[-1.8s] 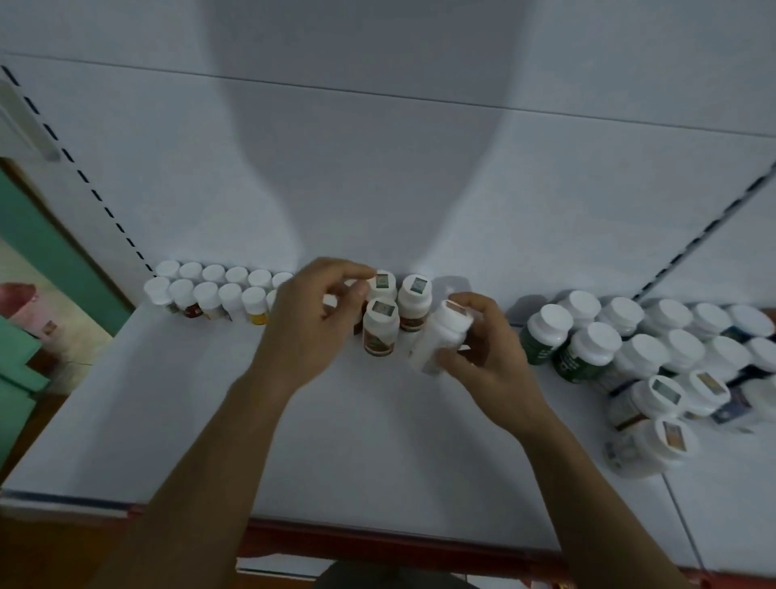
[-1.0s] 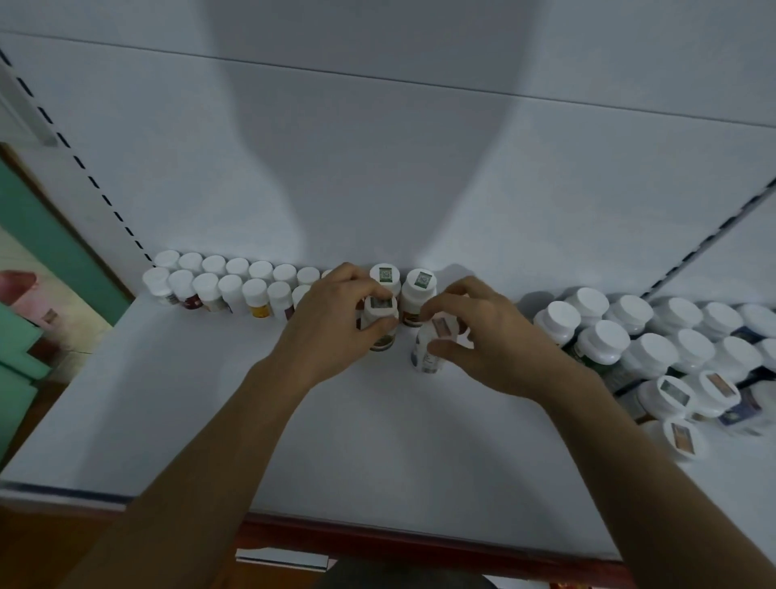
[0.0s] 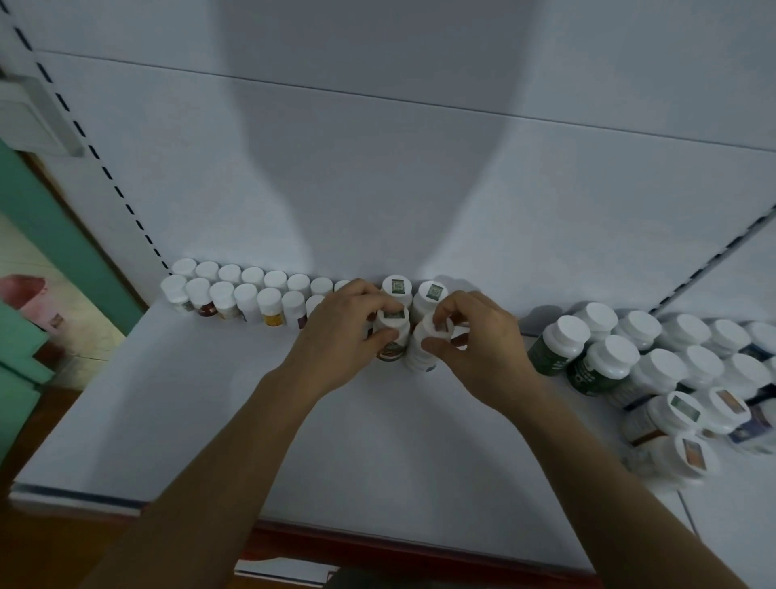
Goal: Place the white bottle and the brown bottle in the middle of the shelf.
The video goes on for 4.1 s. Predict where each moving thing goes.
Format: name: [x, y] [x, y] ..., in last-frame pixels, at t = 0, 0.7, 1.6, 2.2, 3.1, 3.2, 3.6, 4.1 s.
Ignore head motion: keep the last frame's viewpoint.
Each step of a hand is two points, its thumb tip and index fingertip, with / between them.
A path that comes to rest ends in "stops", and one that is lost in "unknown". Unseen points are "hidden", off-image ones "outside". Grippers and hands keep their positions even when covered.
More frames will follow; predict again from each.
white bottle with orange cap sticker: [673, 460] hidden [735, 472] [577, 440] [445, 394] [457, 393] [473, 398] [467, 338]
white bottle with brown label and green cap sticker: [664, 418] [664, 418] [664, 418] [559, 348] [464, 306] stops
left hand: [395, 333]/[401, 307] [469, 324]/[469, 312] [658, 442]/[656, 415] [529, 404]/[515, 382] [439, 368]/[426, 357] [435, 352]/[430, 350] [410, 416]/[413, 401] [410, 405]/[411, 388]
right hand: [426, 344]/[439, 325] [602, 378]/[606, 355] [710, 439]/[725, 397] [563, 336]/[577, 319] [428, 432]/[449, 377] [435, 423]/[456, 363] [458, 397]/[475, 341] [468, 334]/[458, 309]

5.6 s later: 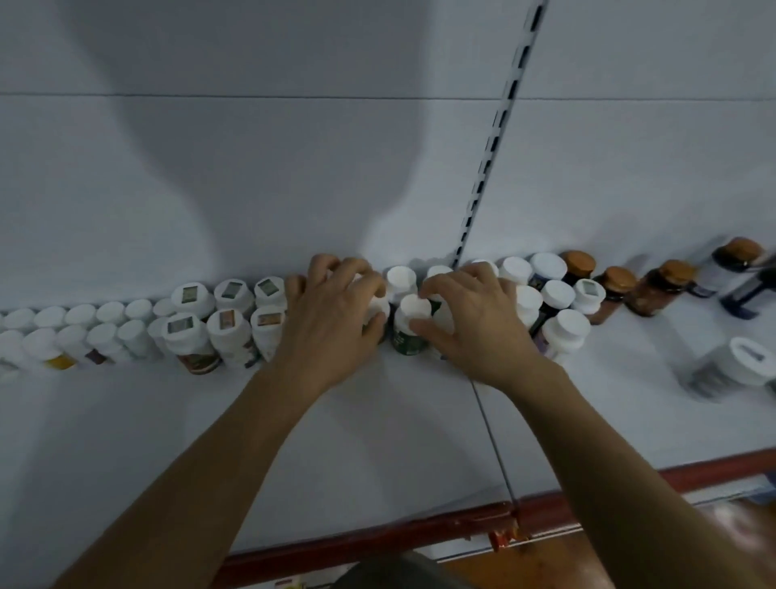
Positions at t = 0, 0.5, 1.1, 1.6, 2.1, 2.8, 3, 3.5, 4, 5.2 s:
white bottle with green label: [373, 316] [274, 356] [295, 362] [314, 330] stops
white bottle with green label: [411, 324] [338, 305] [311, 291] stops
white bottle with green label: [438, 278] [438, 278] [438, 278] [438, 278] [438, 278] [447, 287] [447, 284] [336, 364] [290, 383] [357, 329]
white bottle with green label: [484, 311] [484, 311] [484, 311] [484, 311] [484, 311] [484, 307] [490, 301] [394, 274] [346, 298] [349, 288]
left hand: [377, 316]/[377, 297] [280, 350]/[259, 332] [300, 357]/[288, 337] [275, 325]/[273, 319] [295, 301]/[295, 293] [441, 292]/[447, 281] [442, 288]/[447, 271] [328, 362]/[311, 334] [285, 385]/[279, 357] [309, 327]/[310, 312]
right hand: [414, 324]/[427, 298] [344, 306]/[341, 284] [287, 402]/[295, 337] [301, 353]/[328, 304] [409, 343]/[413, 312] [477, 313]/[499, 308] [487, 302]/[497, 290] [405, 269]/[405, 244] [355, 302]/[352, 269] [358, 358]/[385, 292]

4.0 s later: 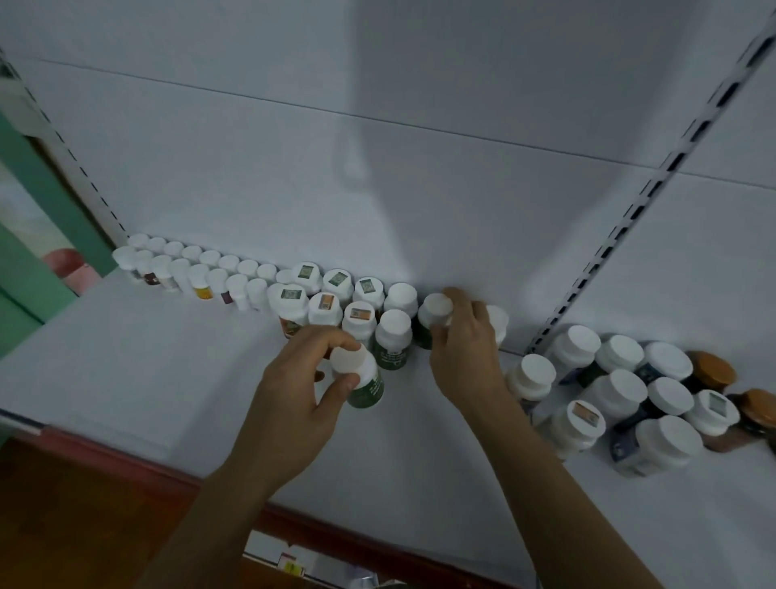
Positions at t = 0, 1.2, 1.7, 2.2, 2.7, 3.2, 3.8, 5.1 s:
white bottle with green label: [358, 375] [432, 349] stops
white bottle with purple label: [493, 324] [493, 324] [495, 332] [464, 312] [430, 385] [463, 373] [467, 359] hidden
white bottle with purple label: [572, 351] [572, 351] [570, 352] [575, 308] [465, 327] [473, 320] stops
white bottle with blue label: [529, 381] [529, 381] [529, 381] [529, 381] [529, 381] [529, 381] [529, 381] [536, 343]
white bottle with blue label: [656, 446] [656, 446] [656, 446] [656, 446] [656, 446] [656, 446] [656, 446] [707, 420]
left hand: [353, 375]/[357, 349] [390, 333]/[395, 320] [493, 338]/[502, 307] [449, 304]/[457, 272] [423, 379]/[418, 347] [454, 364]/[455, 340] [421, 352]/[431, 343] [528, 332]/[533, 302]
right hand: [438, 326]/[446, 294] [424, 378]/[470, 325] [561, 340]/[584, 327] [579, 305]/[606, 277] [466, 321]/[474, 309] [452, 410]/[475, 350] [452, 375]/[477, 352] [698, 417]/[726, 388]

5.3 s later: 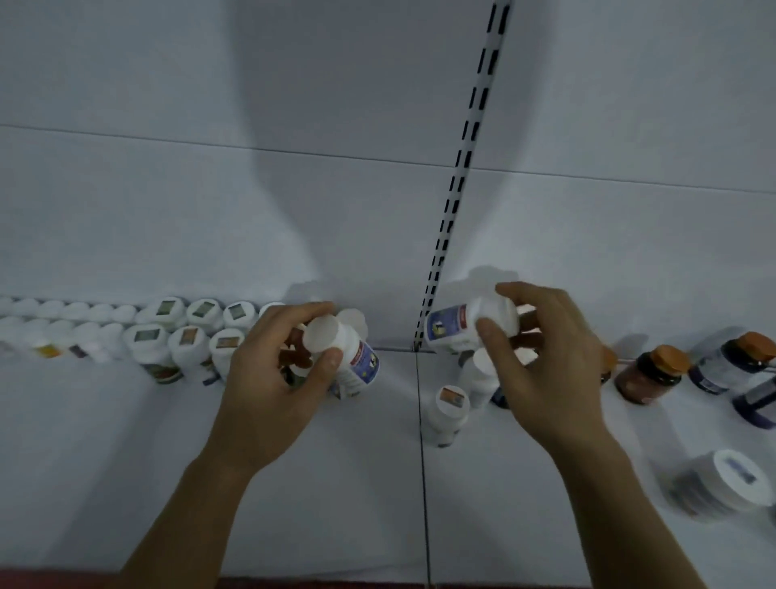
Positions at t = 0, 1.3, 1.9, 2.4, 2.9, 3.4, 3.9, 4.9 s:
white bottle with blue label: [342, 352] [391, 371] [403, 362] [395, 368] stops
white bottle with blue label: [470, 323] [392, 326] stops
white bottle with blue and red label: [480, 375] [480, 375] [480, 375] [487, 377] [412, 354] [385, 382] [435, 366] [436, 365]
white bottle with green label: [481, 337] [481, 337] [481, 337] [481, 337] [472, 339] [429, 343] [436, 327] [436, 327]
white bottle with orange cap sticker: [446, 415] [446, 415] [446, 415] [446, 415] [446, 415] [446, 415] [511, 377] [488, 340]
white bottle with brown label and green cap sticker: [555, 375] [555, 375] [563, 377] [571, 380] [587, 385] stops
left hand: [332, 346]/[330, 310] [394, 371]/[407, 343] [420, 370]/[434, 323] [494, 369]/[496, 348] [404, 362]/[396, 336] [377, 385]/[370, 360] [437, 363]/[440, 339] [451, 368]/[454, 348]
right hand: [483, 319]/[499, 292] [540, 353]/[540, 337] [521, 384]/[520, 350] [567, 365]/[568, 345] [471, 335]/[481, 320] [429, 335]/[438, 322] [505, 381]/[521, 354] [514, 325]/[531, 314]

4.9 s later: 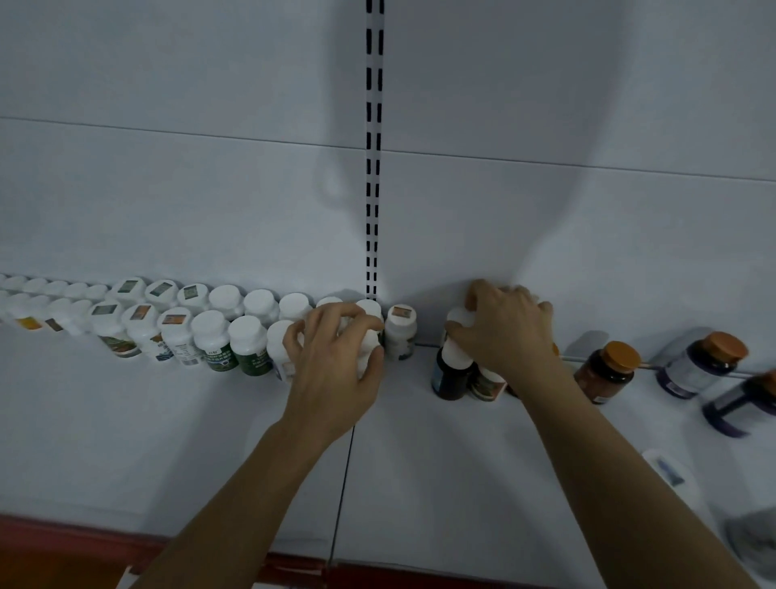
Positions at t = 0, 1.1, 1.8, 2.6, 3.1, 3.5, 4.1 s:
white bottle with blue label: [460, 323] [409, 347] [406, 364] [404, 364] [402, 360] stops
dark bottle with white cap: [452, 369] [452, 369] [452, 369] [439, 366] stops
white bottle with brown label and green cap sticker: [487, 383] [491, 375] [450, 301] [435, 323] stops
left hand: [376, 352]/[381, 331] [407, 344]/[415, 304] [397, 366]/[406, 336] [398, 365]/[409, 336] [396, 374]/[402, 334] [382, 373]/[390, 338] [414, 340]/[430, 315]
right hand: [453, 313]/[474, 304] [502, 375]/[491, 340] [461, 293]/[459, 263] [427, 372]/[443, 330] [425, 387]/[454, 336] [426, 385]/[452, 339] [530, 349]/[545, 324]

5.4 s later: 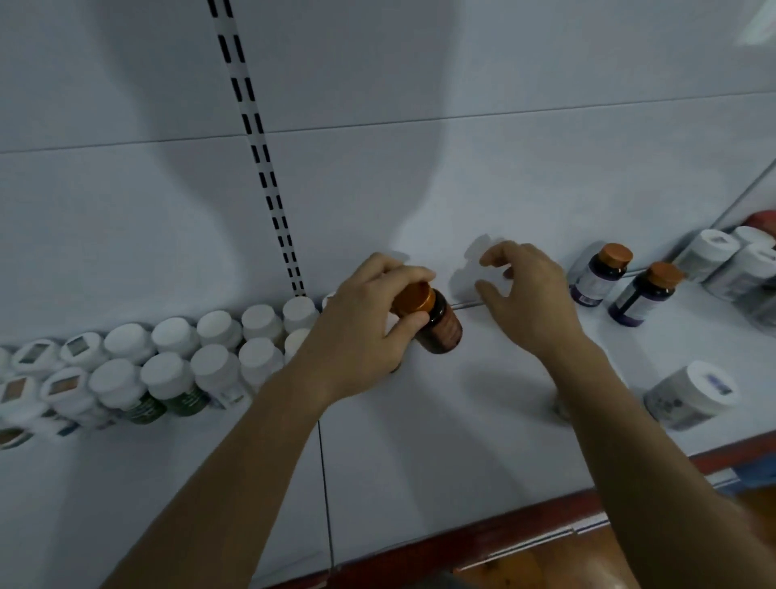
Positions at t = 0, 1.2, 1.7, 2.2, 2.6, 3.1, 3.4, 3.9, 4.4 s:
brown bottle with orange cap: [429, 317] [426, 336] [424, 337] [424, 336] [420, 334] [420, 334] [420, 334] [420, 334] hidden
dark bottle with orange cap and pale label: [600, 274] [600, 274] [600, 274] [600, 274] [600, 274] [600, 274] [600, 274] [596, 280] [481, 321]
dark bottle with orange cap and pale label: [644, 294] [644, 294] [644, 294] [644, 294] [644, 294] [651, 295] [640, 295] [684, 292] [535, 284]
left hand: [421, 315]/[430, 276] [388, 347]/[391, 312] [349, 344]/[356, 325] [334, 403]/[341, 388] [357, 416]/[368, 401] [526, 357]/[532, 345] [557, 347]/[558, 325] [614, 280]/[612, 260] [493, 315]/[496, 284]
right hand: [479, 284]/[485, 262] [457, 342]/[467, 323] [428, 358]/[445, 334] [420, 366]/[438, 333] [437, 371]/[454, 324] [675, 305]/[684, 280] [652, 297]/[651, 270] [710, 288]/[724, 267] [558, 285]/[547, 254]

